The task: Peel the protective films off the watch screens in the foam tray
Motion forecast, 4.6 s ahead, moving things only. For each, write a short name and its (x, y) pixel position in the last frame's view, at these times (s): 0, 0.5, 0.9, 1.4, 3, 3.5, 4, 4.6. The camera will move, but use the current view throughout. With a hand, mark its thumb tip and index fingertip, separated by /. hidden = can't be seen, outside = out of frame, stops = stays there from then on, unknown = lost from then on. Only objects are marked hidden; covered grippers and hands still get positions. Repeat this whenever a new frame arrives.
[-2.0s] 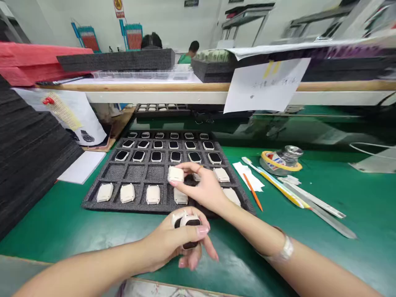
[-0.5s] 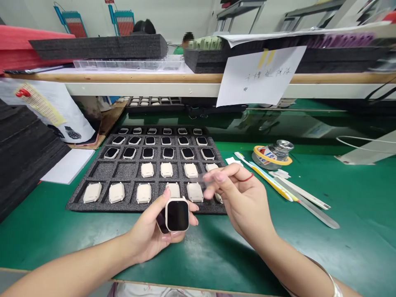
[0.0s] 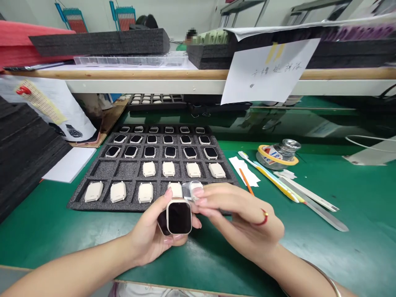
cream smartwatch body: (179, 218) (180, 214) (182, 215) (181, 213) (128, 170) stops
cream smartwatch body: (163, 222) (163, 221) (165, 222) (164, 222) (183, 242) (182, 241) (177, 218) (183, 219)
left hand: (176, 186)/(193, 214) (173, 188)/(186, 210) (175, 189)/(187, 216) (176, 186)/(188, 206) (205, 243)/(199, 257) (201, 221)/(194, 245) (174, 186)/(196, 214) (179, 189)/(198, 212)
right hand: (201, 204)/(197, 208) (193, 234)/(177, 232) (173, 246)/(174, 198) (177, 229)/(175, 196) unknown

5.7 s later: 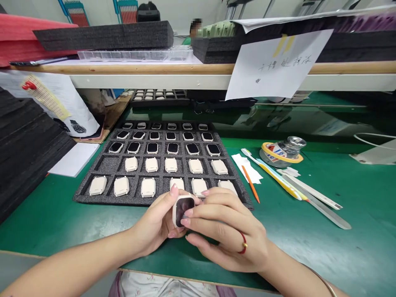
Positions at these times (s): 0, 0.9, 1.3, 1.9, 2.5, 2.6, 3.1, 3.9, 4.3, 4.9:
cream smartwatch body: (184, 212) (182, 204) (110, 159) (105, 168) (108, 163) stops
stack of four cream smartwatch bodies: hidden hidden hidden hidden (160, 143) (152, 146) (173, 139) (210, 147) (206, 154) (194, 209)
left hand: (183, 183)/(197, 207) (183, 178)/(198, 199) (104, 151)/(108, 152) (111, 164)/(103, 163) (108, 161)/(105, 156) (108, 160)/(105, 157) (123, 159)/(129, 159) (167, 201)/(171, 204) (169, 199)/(175, 198) (183, 185)/(199, 194)
right hand: (192, 232)/(185, 224) (181, 220)/(185, 182) (192, 213)/(187, 184) (178, 176)/(171, 163) (156, 146)/(156, 140) (150, 148)/(149, 142) (169, 142)/(169, 135) (206, 149)/(206, 143) (200, 163)/(199, 144) (182, 221)/(185, 181)

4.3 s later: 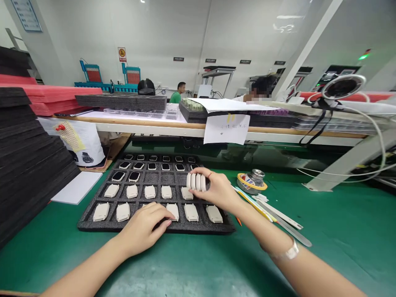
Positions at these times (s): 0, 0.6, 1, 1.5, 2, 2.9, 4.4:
stack of four cream smartwatch bodies: (196, 182) (190, 224) (190, 227) (188, 231) (183, 230) stops
left hand: (169, 220)/(174, 220) (181, 203)/(193, 214) (181, 208)/(192, 223) (201, 245)/(194, 230) (201, 248)/(187, 233) (201, 242)/(188, 230) (197, 244)/(186, 232)
right hand: (192, 189)/(190, 174) (181, 237)/(182, 200) (179, 244)/(182, 197) (178, 244)/(181, 199) (179, 265)/(179, 207) (193, 218)/(174, 210) (188, 233)/(175, 217)

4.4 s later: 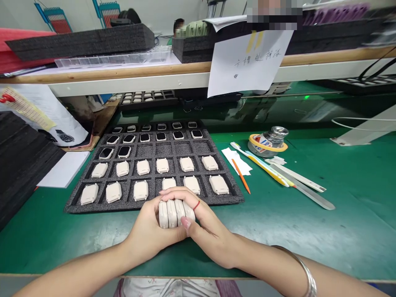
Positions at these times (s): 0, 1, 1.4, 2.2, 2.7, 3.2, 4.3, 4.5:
stack of four cream smartwatch bodies: (176, 214) (176, 212) (176, 212) (179, 223) (178, 226) (183, 216) (180, 219) (179, 221)
left hand: (193, 227)/(181, 214) (193, 224)/(181, 211) (192, 224)/(181, 213) (197, 236)/(193, 208) (196, 234)/(198, 215) (199, 242)/(192, 198) (189, 220)/(185, 203) (190, 223)/(183, 200)
right hand: (181, 218)/(164, 201) (182, 217)/(165, 200) (178, 212)/(164, 200) (198, 192)/(170, 179) (168, 249)/(163, 183) (169, 237)/(179, 168) (170, 227)/(173, 175) (169, 230)/(173, 177)

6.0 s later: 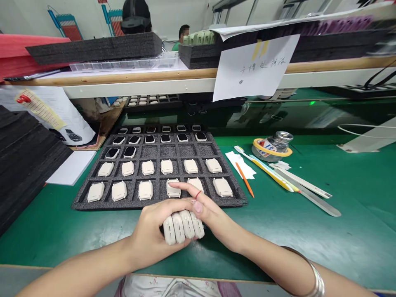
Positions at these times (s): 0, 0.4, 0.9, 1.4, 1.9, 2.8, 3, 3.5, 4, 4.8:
stack of four cream smartwatch bodies: (183, 226) (186, 212) (176, 211) (176, 212) (174, 213) (175, 210) (173, 208) (174, 211) (176, 208) (166, 200)
left hand: (194, 232)/(198, 209) (204, 252)/(176, 174) (182, 202)/(187, 199) (175, 201)/(188, 198) (165, 197)/(190, 202) (171, 198)/(186, 195) (170, 195)/(183, 193) (179, 198)/(182, 194) (173, 198)/(177, 193) (170, 187)/(179, 192)
right hand: (190, 203)/(170, 186) (171, 233)/(182, 165) (179, 232)/(180, 199) (212, 182)/(214, 187) (179, 234)/(179, 193) (218, 230)/(185, 227) (192, 227)/(183, 220) (178, 225)/(175, 195) (182, 221)/(178, 190) (182, 219)/(183, 187)

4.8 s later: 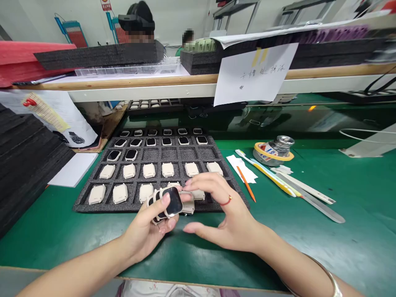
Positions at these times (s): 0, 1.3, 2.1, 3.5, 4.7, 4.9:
stack of four cream smartwatch bodies: (167, 204) (174, 216) (176, 217) (177, 218) (170, 215) (170, 220)
left hand: (172, 190)/(180, 195) (172, 191)/(189, 210) (175, 199)/(187, 214) (175, 197)/(186, 207) (164, 187)/(182, 217) (167, 189)/(183, 226)
right hand: (184, 223)/(184, 191) (201, 228)/(190, 227) (178, 242)/(177, 199) (182, 234)/(175, 200) (175, 240)/(177, 215) (174, 250)/(178, 223)

